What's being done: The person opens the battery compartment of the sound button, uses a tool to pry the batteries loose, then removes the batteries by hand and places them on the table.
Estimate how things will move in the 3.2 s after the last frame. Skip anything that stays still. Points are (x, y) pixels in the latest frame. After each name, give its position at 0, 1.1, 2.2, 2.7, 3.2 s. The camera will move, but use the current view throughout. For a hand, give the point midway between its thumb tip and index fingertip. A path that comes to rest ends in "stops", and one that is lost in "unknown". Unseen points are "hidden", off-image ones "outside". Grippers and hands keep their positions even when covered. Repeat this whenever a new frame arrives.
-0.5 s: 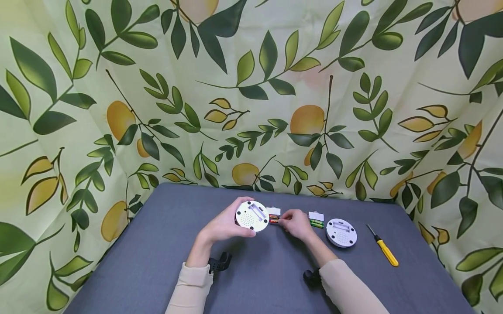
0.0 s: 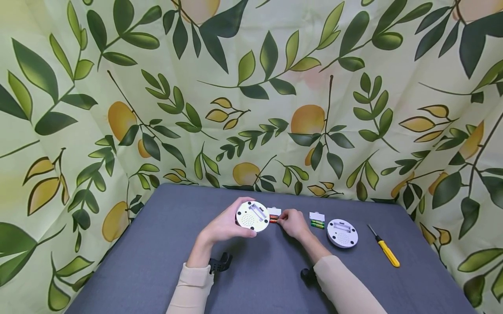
white round sound button: (253, 216) (251, 213) (249, 209) (246, 208) (243, 215)
left hand: (257, 219) (255, 214) (247, 209) (244, 212) (243, 220)
right hand: (281, 223) (275, 217) (259, 213) (256, 211) (254, 218)

